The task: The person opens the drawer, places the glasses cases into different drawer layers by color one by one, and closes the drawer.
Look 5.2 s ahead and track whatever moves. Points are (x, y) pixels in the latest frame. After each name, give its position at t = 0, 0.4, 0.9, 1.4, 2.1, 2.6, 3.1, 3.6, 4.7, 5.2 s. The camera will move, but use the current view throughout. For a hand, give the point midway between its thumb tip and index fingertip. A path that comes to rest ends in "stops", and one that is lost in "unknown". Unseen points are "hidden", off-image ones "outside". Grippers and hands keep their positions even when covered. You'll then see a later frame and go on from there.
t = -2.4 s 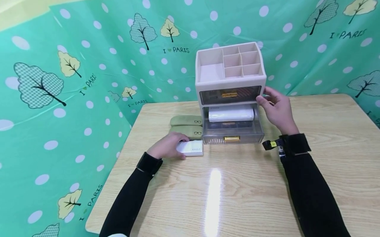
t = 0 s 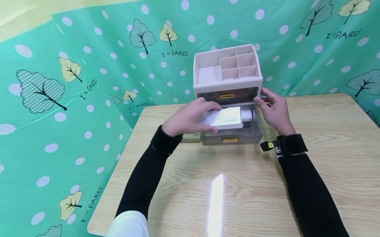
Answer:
white rectangular glasses case: (220, 119) (231, 119) (233, 122) (230, 125) (230, 128) stops
left hand: (217, 122) (230, 121) (234, 125) (230, 128) (230, 130) (227, 132) (229, 132) (238, 135) (234, 145) (235, 142)

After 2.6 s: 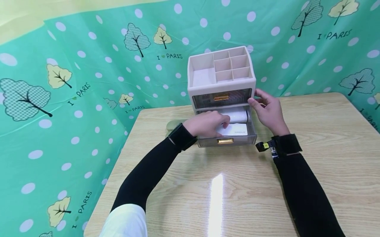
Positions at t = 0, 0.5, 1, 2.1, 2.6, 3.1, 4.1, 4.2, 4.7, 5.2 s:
white rectangular glasses case: (224, 130) (225, 131) (225, 131) (225, 131) (225, 131) (225, 131) (223, 123) (223, 123) (223, 120) (223, 117)
translucent gray drawer with gold handle: (226, 132) (226, 132) (226, 132) (226, 132) (226, 132) (226, 131) (225, 126) (225, 126) (225, 124) (225, 121)
left hand: (222, 134) (223, 133) (233, 136) (229, 146) (230, 143) (229, 141) (228, 133) (228, 133) (228, 129) (227, 125)

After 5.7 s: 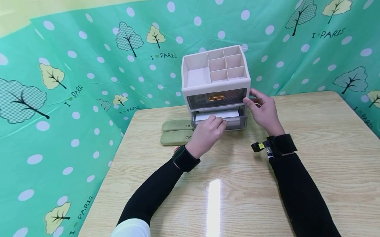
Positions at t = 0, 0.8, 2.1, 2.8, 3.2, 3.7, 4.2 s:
left hand: (222, 123) (222, 116) (221, 115) (220, 125) stops

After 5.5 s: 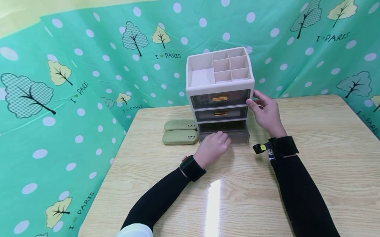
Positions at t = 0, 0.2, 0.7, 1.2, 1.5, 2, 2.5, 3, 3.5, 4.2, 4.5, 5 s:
translucent gray drawer with gold handle: (223, 133) (223, 134) (223, 137) (224, 140) stops
left hand: (225, 139) (225, 142) (225, 147) (226, 150) (226, 151) (226, 152) (226, 151) (210, 140) (195, 133) (186, 132) (184, 136) (182, 138)

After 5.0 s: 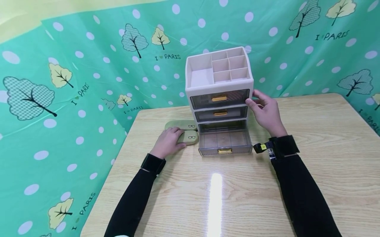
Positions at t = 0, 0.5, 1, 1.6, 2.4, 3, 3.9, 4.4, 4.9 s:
olive green glasses case: (181, 138) (180, 140) (180, 140) (179, 139) (181, 134) (192, 131) (216, 130) (227, 135) (226, 137)
left hand: (182, 138) (181, 142) (181, 143) (178, 143) (180, 139) (190, 136) (215, 135) (226, 139) (224, 142)

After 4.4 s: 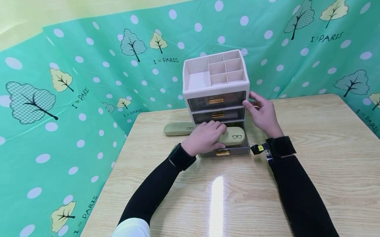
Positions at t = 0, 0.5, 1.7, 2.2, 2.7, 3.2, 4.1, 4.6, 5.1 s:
olive green glasses case: (224, 136) (223, 138) (222, 140) (222, 139) (221, 135) (220, 133) (220, 130) stops
left hand: (223, 140) (221, 143) (219, 144) (220, 145) (219, 141) (221, 134) (219, 131) stops

